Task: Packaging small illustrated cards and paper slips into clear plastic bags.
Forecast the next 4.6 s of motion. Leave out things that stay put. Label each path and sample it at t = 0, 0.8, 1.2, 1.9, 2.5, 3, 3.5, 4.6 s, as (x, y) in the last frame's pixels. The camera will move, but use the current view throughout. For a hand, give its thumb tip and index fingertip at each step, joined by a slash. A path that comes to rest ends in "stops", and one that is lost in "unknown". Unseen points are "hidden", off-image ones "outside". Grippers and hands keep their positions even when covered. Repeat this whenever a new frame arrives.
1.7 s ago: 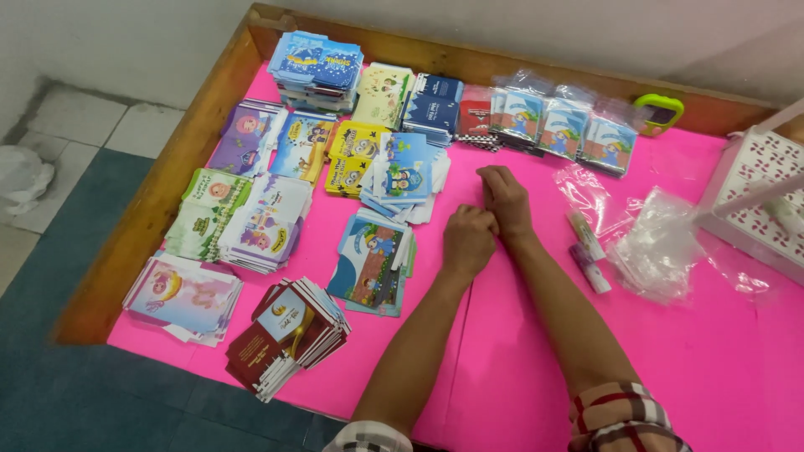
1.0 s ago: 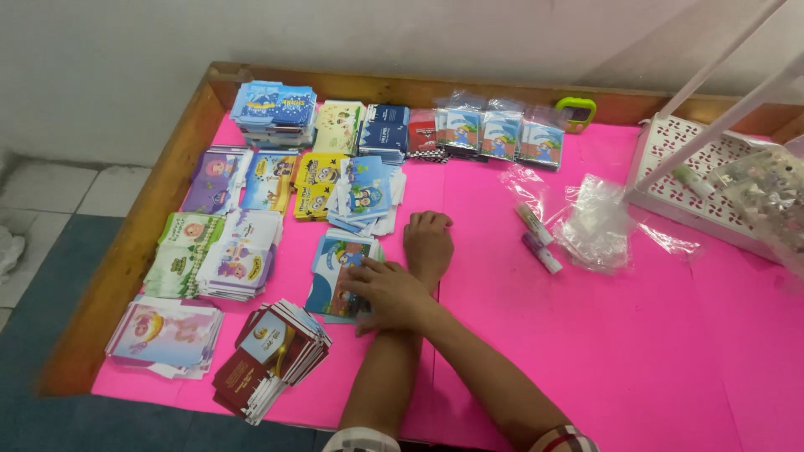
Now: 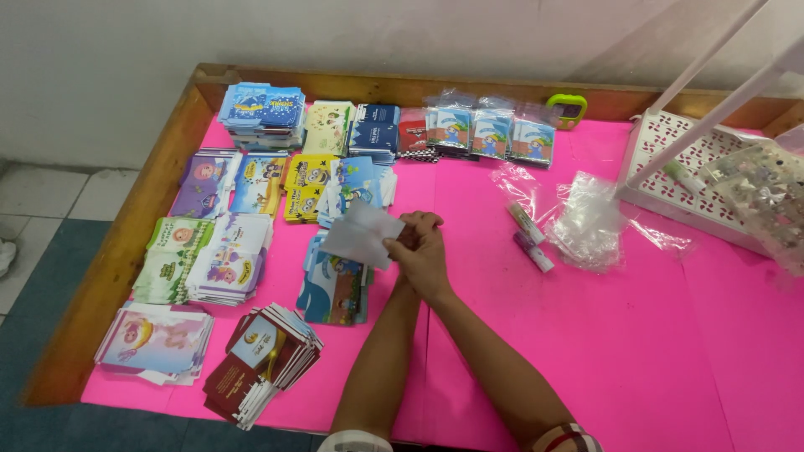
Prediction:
blue illustrated paper envelope: (363, 235) (345, 231) (342, 282) (462, 246) (463, 252) (462, 253) (462, 238) (460, 220)
blue illustrated paper envelope: hidden (332, 249) (330, 276) stops
left hand: (394, 237)/(403, 231) (431, 222)/(431, 219) (425, 227)/(428, 225) (426, 210)/(429, 203) (440, 228)/(435, 200) (443, 230)/(441, 209) (445, 218)/(437, 202) (444, 242)/(444, 242)
right hand: (378, 255)/(378, 234) (352, 269)/(345, 265) (369, 270)/(362, 266) (480, 220)/(478, 209) (482, 254)/(479, 215) (484, 254)/(477, 222) (490, 246)/(493, 219) (482, 249)/(472, 241)

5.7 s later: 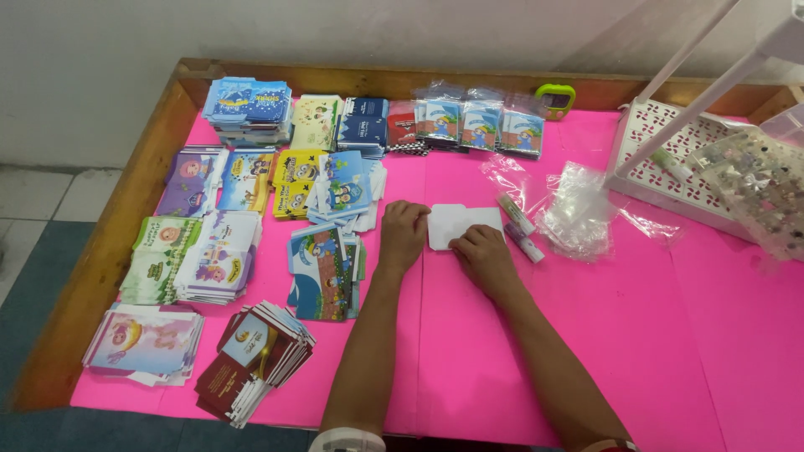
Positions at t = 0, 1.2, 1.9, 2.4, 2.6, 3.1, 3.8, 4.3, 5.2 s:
blue illustrated paper envelope: (462, 226) (469, 229) (462, 238) (467, 239) (468, 243) (466, 241) (475, 243) stops
purple and white glue stick: (524, 242) hidden (473, 232) (483, 221) (485, 223) (471, 220) (447, 212) (445, 215) (447, 233)
left hand: (424, 219)/(430, 215) (435, 230)/(438, 208) (438, 235)/(442, 211) (441, 235)/(443, 229) (448, 242)/(447, 243) (446, 260)/(445, 207) (445, 267)/(440, 198) (445, 267)/(439, 198) (431, 234)/(435, 198)
right hand: (456, 247)/(452, 246) (514, 243)/(506, 224) (490, 226)/(487, 223) (486, 222)/(502, 208) (490, 223)/(505, 204) (472, 224)/(494, 205) (446, 218)/(453, 197) (444, 221)/(445, 199) (449, 240)/(449, 218)

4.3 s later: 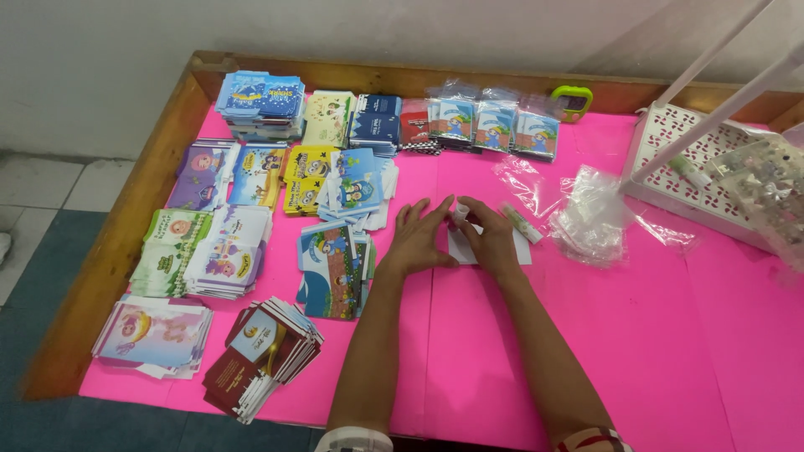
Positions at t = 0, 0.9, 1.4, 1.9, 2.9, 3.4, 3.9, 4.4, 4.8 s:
purple and white glue stick: (459, 216) (460, 233) (461, 248) (472, 245) (489, 257) (504, 260) (508, 260) (563, 225) (571, 218)
left hand: (455, 268)/(451, 198) (442, 234)/(446, 198) (446, 241)/(448, 200) (447, 240)/(450, 203) (447, 241)/(450, 204) (451, 239)/(452, 205) (477, 251)/(462, 203) (455, 236)/(455, 200) (451, 230)/(455, 201)
right hand: (456, 221)/(457, 200) (461, 241)/(461, 219) (463, 253)/(460, 232) (473, 251)/(475, 226) (492, 263)/(490, 238) (505, 271)/(506, 245) (504, 267)/(497, 243) (563, 240)/(575, 217) (567, 225)/(588, 205)

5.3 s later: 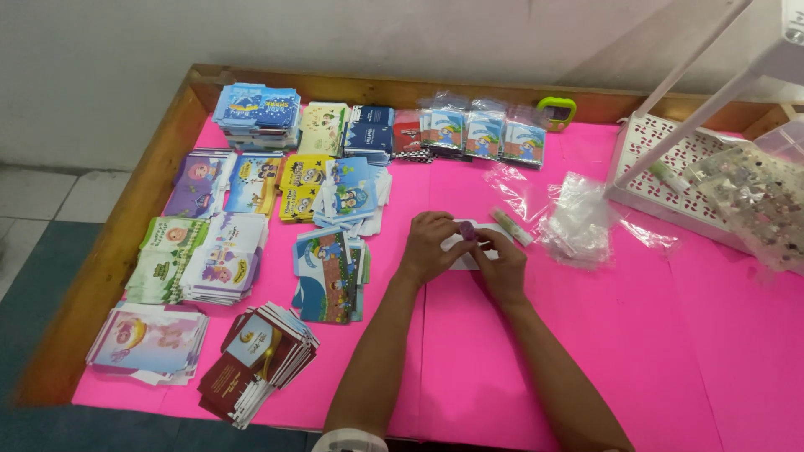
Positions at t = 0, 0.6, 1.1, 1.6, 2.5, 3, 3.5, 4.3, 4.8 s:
blue illustrated paper envelope: (466, 255) (468, 244) (467, 242) (472, 241) (476, 242) stops
purple and white glue stick: (472, 236) (405, 207) stops
left hand: (474, 244)/(467, 223) (410, 217)/(400, 206) (430, 218)/(422, 210) (456, 266)/(459, 239) (427, 236)/(442, 217) (432, 238)/(441, 219) (433, 240)/(442, 219) (443, 242)/(452, 224) (444, 240)/(450, 220)
right hand: (464, 244)/(474, 230) (455, 276)/(459, 259) (460, 261)/(462, 255) (471, 263)/(468, 260) (438, 266)/(457, 264) (438, 264)/(457, 264) (447, 261)/(454, 258) (449, 274)/(450, 266) (445, 268)/(452, 265)

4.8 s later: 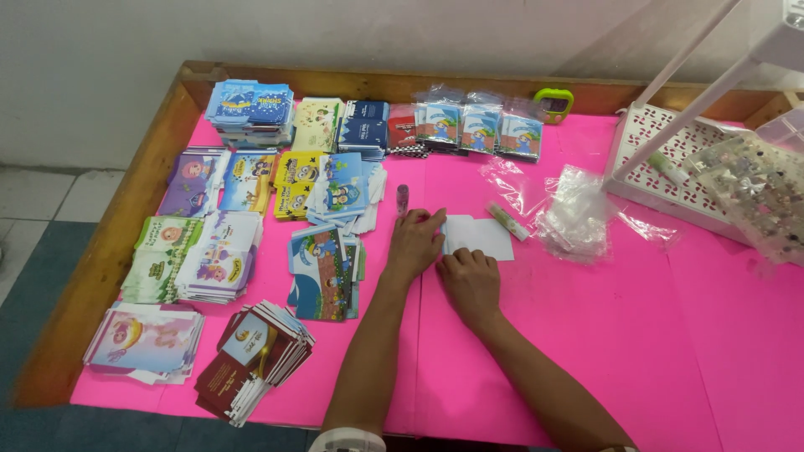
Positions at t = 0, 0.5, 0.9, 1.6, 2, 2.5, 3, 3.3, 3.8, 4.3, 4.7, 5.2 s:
left hand: (440, 235)/(446, 215) (442, 235)/(445, 208) (437, 232)/(445, 197) (440, 229)/(421, 181) (447, 232)/(443, 193) (471, 245)/(471, 229) (474, 256)/(475, 241) (464, 253)/(473, 228) (469, 244)/(471, 225) (460, 245)/(466, 220) (463, 241)/(466, 222) (452, 235)/(448, 190)
right hand: (441, 263)/(448, 261) (438, 266)/(444, 257) (441, 267)/(442, 261) (443, 267)/(464, 239) (462, 254)/(469, 244) (490, 243)/(497, 239) (498, 248)/(500, 240) (466, 266)/(471, 242) (460, 272)/(475, 242) (452, 276)/(463, 248) (468, 259)/(466, 244) (481, 251)/(500, 221)

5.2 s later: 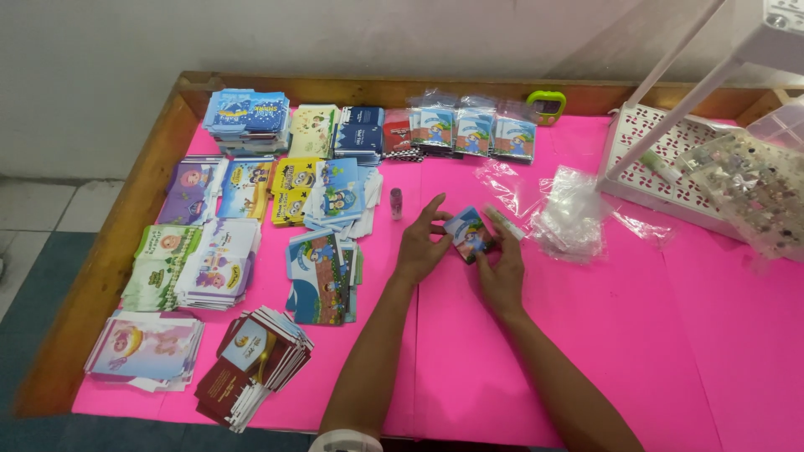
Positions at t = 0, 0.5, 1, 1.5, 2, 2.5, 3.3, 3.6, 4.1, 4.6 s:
blue illustrated paper envelope: (470, 235) (483, 226) (466, 225) (465, 221) (466, 225) (475, 233) (463, 216) (462, 218) stops
small clear plastic bag: hidden hidden hidden (556, 229) (485, 250) (477, 259) (485, 278) stops
left hand: (447, 238)/(441, 193) (467, 251)/(444, 193) (456, 245)/(451, 198) (454, 241)/(446, 194) (469, 237)/(472, 237) (470, 252)/(468, 249) (458, 236)/(464, 224) (454, 238)/(442, 190) (458, 234)/(444, 198) (462, 235)/(448, 202)
right hand: (476, 253)/(494, 223) (489, 243)/(509, 222) (553, 233)/(564, 227) (548, 232)/(549, 227) (493, 243)/(502, 229) (476, 245)/(484, 222) (480, 253)/(481, 245) (473, 256)/(477, 244) stops

